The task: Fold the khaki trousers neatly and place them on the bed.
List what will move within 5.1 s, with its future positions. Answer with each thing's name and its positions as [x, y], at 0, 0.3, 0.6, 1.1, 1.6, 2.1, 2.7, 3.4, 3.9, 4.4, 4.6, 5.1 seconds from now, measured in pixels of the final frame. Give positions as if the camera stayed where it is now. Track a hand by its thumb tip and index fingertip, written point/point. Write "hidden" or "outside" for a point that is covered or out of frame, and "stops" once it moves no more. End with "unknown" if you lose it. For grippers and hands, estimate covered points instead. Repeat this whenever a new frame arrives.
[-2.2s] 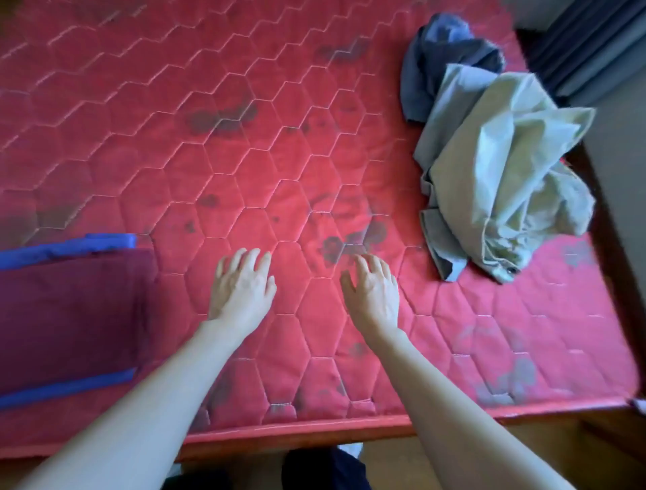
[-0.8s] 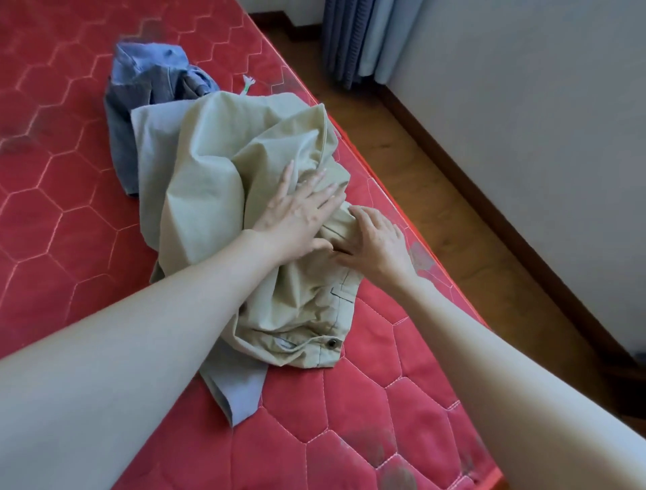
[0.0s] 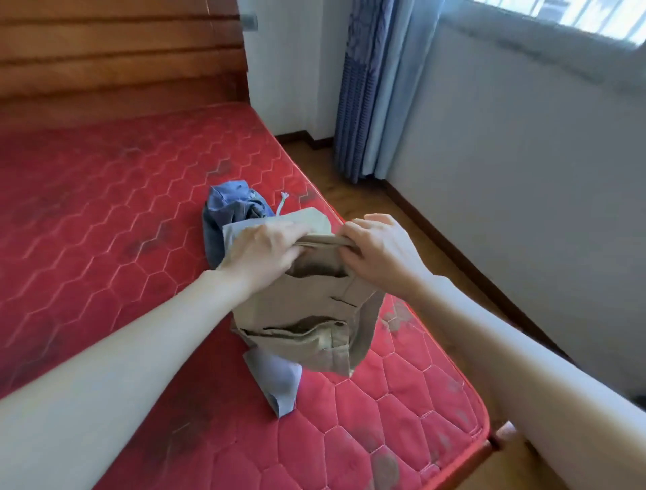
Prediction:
khaki trousers: [308, 298] [257, 254] hidden hidden hidden hidden hidden hidden hidden hidden hidden hidden
left hand: [297, 242]/[305, 233] outside/[112, 2] unknown
right hand: [348, 243]/[350, 246] outside unknown

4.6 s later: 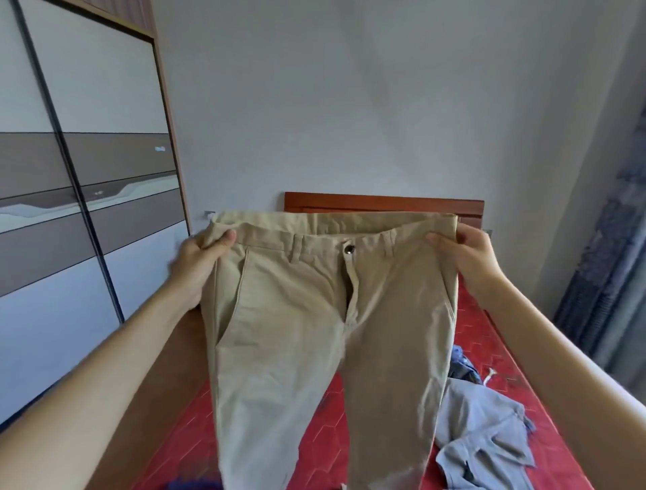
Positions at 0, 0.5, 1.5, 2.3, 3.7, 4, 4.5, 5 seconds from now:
khaki trousers: [333, 349] [364, 346] [349, 386] [343, 399] [365, 387] [359, 376] [363, 248] [390, 248]
left hand: [235, 230]/[237, 234] [259, 226]/[260, 239] [329, 274]/[342, 275] [327, 290]/[322, 303] [353, 279]/[349, 279] [352, 268]/[347, 268] [347, 86]/[340, 79] [382, 107]/[363, 123]
right hand: [426, 236]/[427, 236] [443, 221]/[460, 242] [341, 294]/[344, 280] [391, 286]/[384, 285] [405, 277]/[406, 278] [392, 310]/[406, 267] [413, 89]/[415, 88] [389, 98]/[393, 82]

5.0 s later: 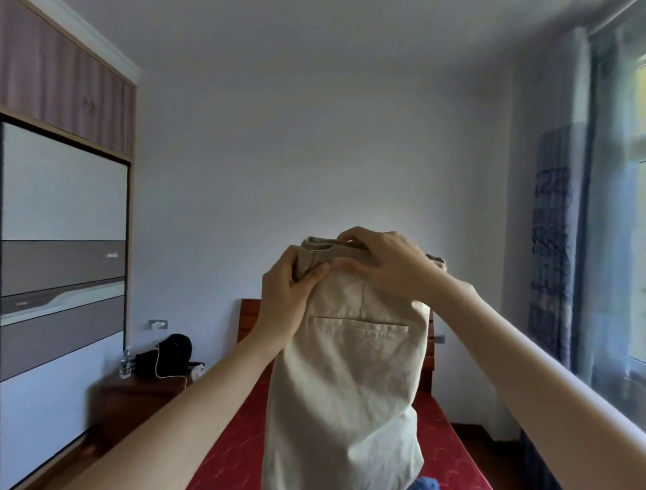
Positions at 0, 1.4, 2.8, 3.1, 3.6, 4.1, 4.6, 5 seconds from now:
khaki trousers: [343, 394] outside outside outside outside outside outside outside
left hand: [329, 262]/[313, 273] outside outside outside outside outside outside outside
right hand: [334, 257]/[337, 242] [361, 374]/[365, 372] outside outside outside outside outside outside

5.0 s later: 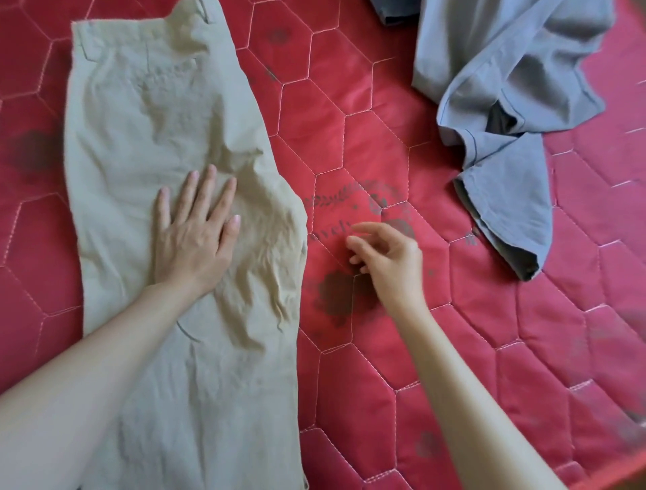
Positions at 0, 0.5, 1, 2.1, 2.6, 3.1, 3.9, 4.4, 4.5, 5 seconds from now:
left hand: [234, 218]/[230, 181] [319, 230]/[303, 199] [248, 212]/[251, 208] [265, 236]/[259, 197] [267, 234]/[259, 196] [295, 263]/[259, 196] [247, 247]/[253, 207] stops
right hand: [355, 239]/[350, 234] [300, 239]/[296, 233] [299, 245]/[302, 243] [313, 208]/[307, 190] [328, 204]/[315, 200] [305, 240]/[313, 252] [313, 220]/[327, 184] [319, 206]/[316, 190] [315, 206]/[307, 193] [324, 195]/[323, 198]

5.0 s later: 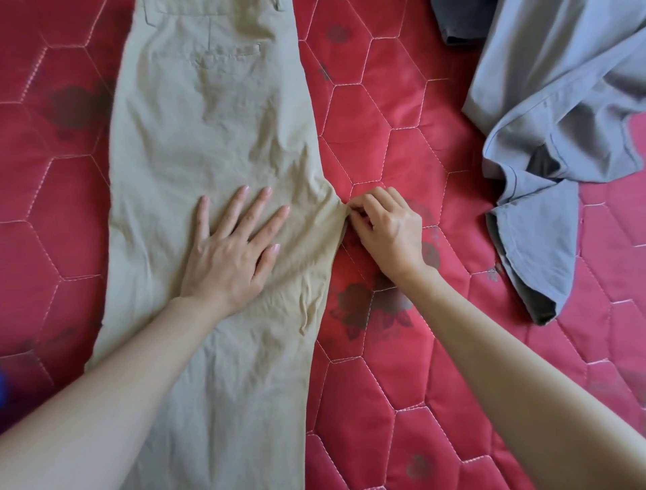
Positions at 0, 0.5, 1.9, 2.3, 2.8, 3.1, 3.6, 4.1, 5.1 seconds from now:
khaki trousers: [217, 263] [231, 269] [262, 233] [256, 241] [253, 258] [268, 221] [271, 158] [255, 135] [239, 104]
left hand: [273, 243]/[283, 203] [276, 245]/[283, 205] [196, 46]/[195, 12] [182, 114]/[167, 75] [172, 199]/[155, 169] [180, 137]/[152, 103] [171, 37]/[142, 2] [199, 153]/[189, 118] [106, 92]/[64, 18]
right hand: [357, 205]/[356, 208] [331, 211]/[309, 185] [238, 36]/[245, 6] [268, 99]/[307, 65] [310, 176]/[301, 129] [312, 98]/[299, 55] [289, 2]/outside [248, 178]/[249, 142] [234, 65]/[232, 44]

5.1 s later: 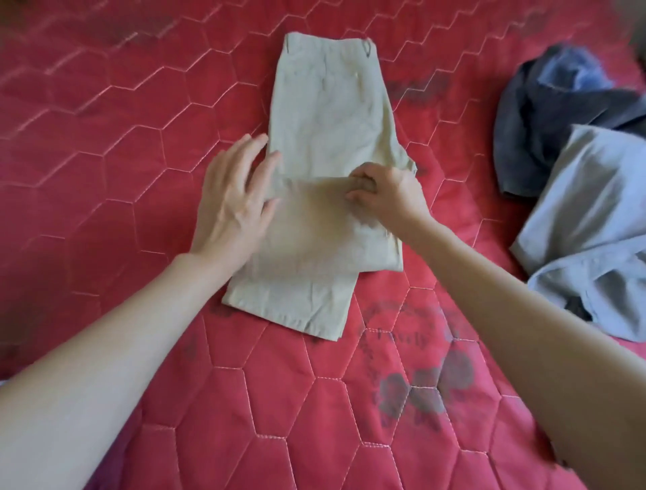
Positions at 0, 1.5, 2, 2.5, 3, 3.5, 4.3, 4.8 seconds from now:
khaki trousers: [323, 192] [329, 186] [326, 236] [323, 287] stops
left hand: [272, 198]/[269, 158] [226, 439]/[245, 418] unknown
right hand: [351, 192]/[352, 177] [366, 455]/[349, 413] unknown

